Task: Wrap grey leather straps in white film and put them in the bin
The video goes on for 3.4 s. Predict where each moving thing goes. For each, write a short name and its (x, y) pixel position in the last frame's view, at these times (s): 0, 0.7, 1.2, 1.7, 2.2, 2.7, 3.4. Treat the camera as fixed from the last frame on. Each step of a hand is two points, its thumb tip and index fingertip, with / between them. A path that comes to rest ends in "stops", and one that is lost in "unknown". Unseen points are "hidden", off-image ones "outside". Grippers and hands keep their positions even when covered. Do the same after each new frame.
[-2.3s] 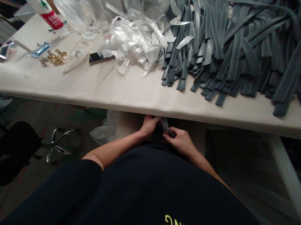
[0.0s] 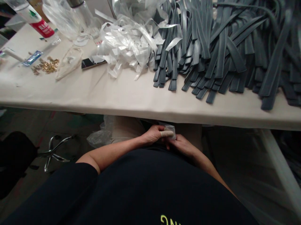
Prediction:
grey leather strap: (172, 136) (177, 137) (176, 137) (177, 135) (174, 132) (179, 129) (180, 130)
white film sleeve: (170, 131) (167, 127) (168, 127) (168, 127) (169, 127) (176, 127) (177, 129)
left hand: (175, 132)/(171, 135) (168, 121)/(167, 125) (169, 122)/(168, 125) (169, 124)/(167, 125) (173, 127)/(171, 130) (185, 131)/(180, 131) (192, 137)/(189, 138)
right hand: (165, 137)/(166, 145) (185, 147)/(189, 157) (183, 147)/(188, 157) (185, 144)/(190, 156) (183, 135)/(181, 137) (196, 141)/(194, 131) (204, 145)/(202, 135)

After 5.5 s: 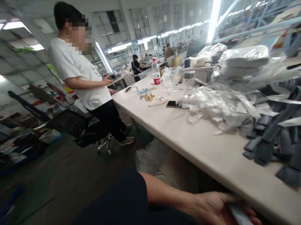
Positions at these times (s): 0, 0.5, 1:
grey leather strap: (240, 214) (215, 185) outside
white film sleeve: (239, 214) (217, 186) outside
left hand: (239, 193)/(247, 214) (187, 147)/(198, 148) (257, 186)/(267, 202)

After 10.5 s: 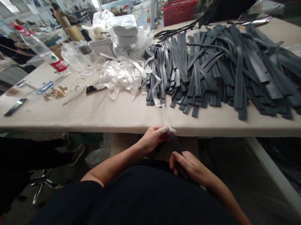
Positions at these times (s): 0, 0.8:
grey leather strap: (176, 148) (182, 143)
right hand: (171, 152)/(171, 170) (176, 147)/(171, 163)

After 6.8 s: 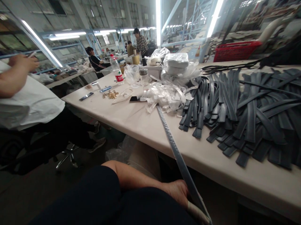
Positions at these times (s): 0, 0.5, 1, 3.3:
grey leather strap: (183, 169) (190, 175) (192, 220) hidden
white film sleeve: (181, 162) (192, 178) outside hidden
left hand: outside/(208, 218) (165, 129)/(172, 129) (199, 170)/(203, 171) (184, 194)/(189, 185)

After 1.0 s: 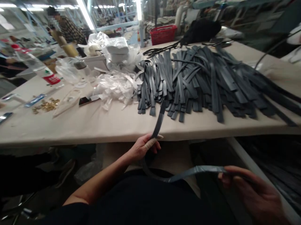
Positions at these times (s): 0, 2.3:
white film sleeve: (181, 176) outside
left hand: (157, 140)/(162, 139) (159, 162)/(161, 153)

